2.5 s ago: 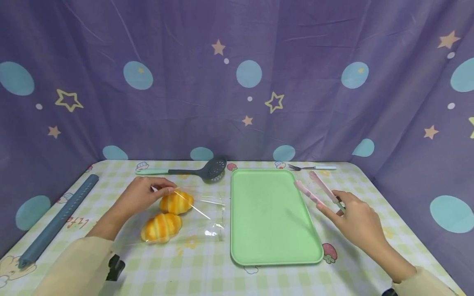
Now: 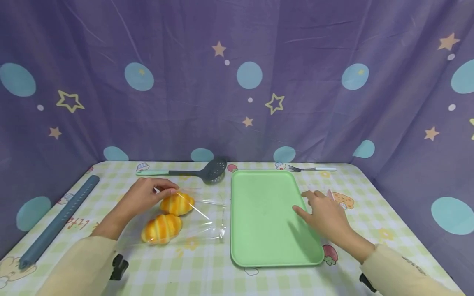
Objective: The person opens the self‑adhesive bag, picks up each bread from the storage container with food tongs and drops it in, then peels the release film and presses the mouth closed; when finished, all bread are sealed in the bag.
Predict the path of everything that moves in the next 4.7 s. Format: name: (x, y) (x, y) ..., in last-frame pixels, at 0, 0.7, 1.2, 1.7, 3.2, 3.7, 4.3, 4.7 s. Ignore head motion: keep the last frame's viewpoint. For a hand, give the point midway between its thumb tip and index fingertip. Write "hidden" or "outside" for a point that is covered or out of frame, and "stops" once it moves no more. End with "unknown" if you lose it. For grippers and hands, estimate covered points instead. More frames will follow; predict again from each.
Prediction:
clear self-adhesive plastic bag: (182, 220) (181, 219) (180, 219) (178, 219) (190, 221) (190, 217) (186, 214) (186, 206)
yellow striped bread roll: (162, 229) (162, 229) (162, 229) (162, 229) (162, 229) (171, 230) (175, 229) (184, 224)
left hand: (173, 191) (172, 191) (172, 190) (172, 192) (202, 197) (197, 192) (186, 173) (178, 165)
right hand: (292, 203) (224, 212) (205, 225) (200, 235) (196, 244) (199, 237) (213, 211) (217, 199)

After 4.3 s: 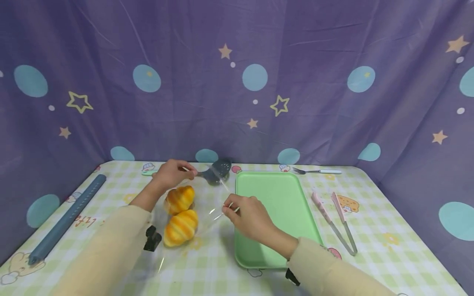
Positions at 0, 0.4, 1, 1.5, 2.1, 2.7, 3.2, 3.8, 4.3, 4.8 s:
clear self-adhesive plastic bag: (191, 214) (191, 206) (199, 196) (199, 192) (200, 201) (200, 199) (199, 201) (197, 201) (199, 204) (198, 205)
yellow striped bread roll: (181, 228) (190, 223) (208, 206) (211, 197) (210, 208) (210, 206) (208, 209) stops
left hand: (191, 174) (183, 165) (171, 164) (162, 165) (161, 173) (161, 170) (156, 173) (163, 167) (173, 164) (178, 165)
right hand: (217, 212) (221, 200) (227, 175) (228, 163) (229, 163) (225, 173) (228, 177) (229, 160) (183, 161) (175, 159)

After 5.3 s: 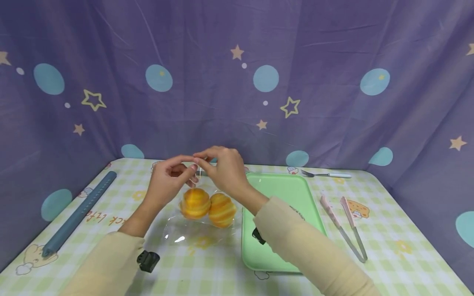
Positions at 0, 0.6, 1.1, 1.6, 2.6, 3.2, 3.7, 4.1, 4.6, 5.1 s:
thin clear release film strip: hidden hidden hidden (206, 159) (232, 155) (250, 155) (263, 157) (274, 160) (284, 162) (294, 160)
left hand: (192, 165) (194, 166) (193, 165) (186, 164) (175, 161) stops
right hand: (188, 159) (193, 156) (199, 151) (208, 150) (244, 150) (266, 150) (285, 152) (300, 155) (316, 158) (332, 153)

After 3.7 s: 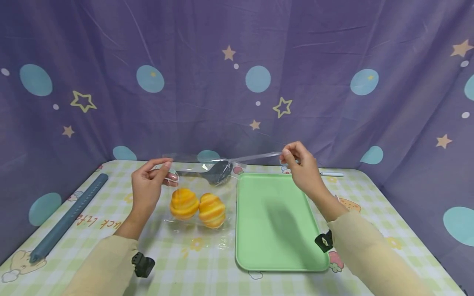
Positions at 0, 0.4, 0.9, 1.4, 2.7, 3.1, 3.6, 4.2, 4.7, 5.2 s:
clear self-adhesive plastic bag: (201, 200) (200, 200) (201, 199) (201, 199) (203, 195) (198, 189) (192, 188) stops
yellow striped bread roll: (184, 203) (184, 204) (185, 204) (185, 204) (187, 197) (181, 194) (177, 192) stops
yellow striped bread roll: (212, 210) (212, 210) (212, 210) (213, 210) (213, 206) (207, 201) (204, 197) stops
thin clear release film strip: (256, 157) (266, 159) (276, 162) (287, 159) (285, 180) (259, 194) hidden hidden hidden (212, 237)
left hand: (166, 162) (166, 162) (166, 161) (167, 161) (169, 154) (161, 151) (156, 151) stops
right hand: (278, 152) (292, 155) (308, 158) (323, 152) (297, 145) (260, 161) (219, 178) (200, 204) (209, 229) (214, 241)

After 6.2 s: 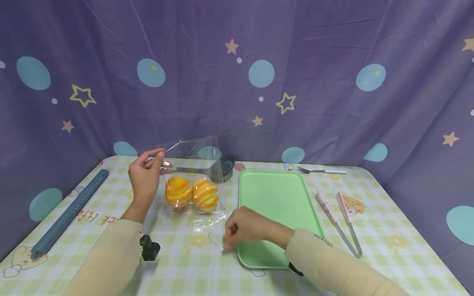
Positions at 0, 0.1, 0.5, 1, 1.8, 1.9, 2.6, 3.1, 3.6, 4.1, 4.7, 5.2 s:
clear self-adhesive plastic bag: (193, 184) (192, 184) (193, 184) (193, 185) (192, 185) (192, 186) (193, 186) (193, 186) (196, 184) (200, 185) (201, 190) (201, 190)
yellow striped bread roll: (178, 192) (178, 192) (178, 192) (178, 193) (177, 194) (177, 195) (178, 197) (178, 196) (180, 193) (185, 195) stops
yellow striped bread roll: (205, 195) (205, 195) (204, 195) (205, 195) (204, 196) (204, 196) (205, 196) (205, 195) (208, 193) (213, 195) stops
left hand: (159, 151) (159, 151) (159, 151) (159, 152) (159, 155) (159, 155) (163, 154) (163, 154) (157, 153) (156, 156) (160, 161) (160, 161)
right hand: (222, 247) (222, 247) (216, 242) (216, 185) (208, 151) (207, 152) (207, 149) (210, 151) (220, 155) (228, 159) (231, 166) (230, 169)

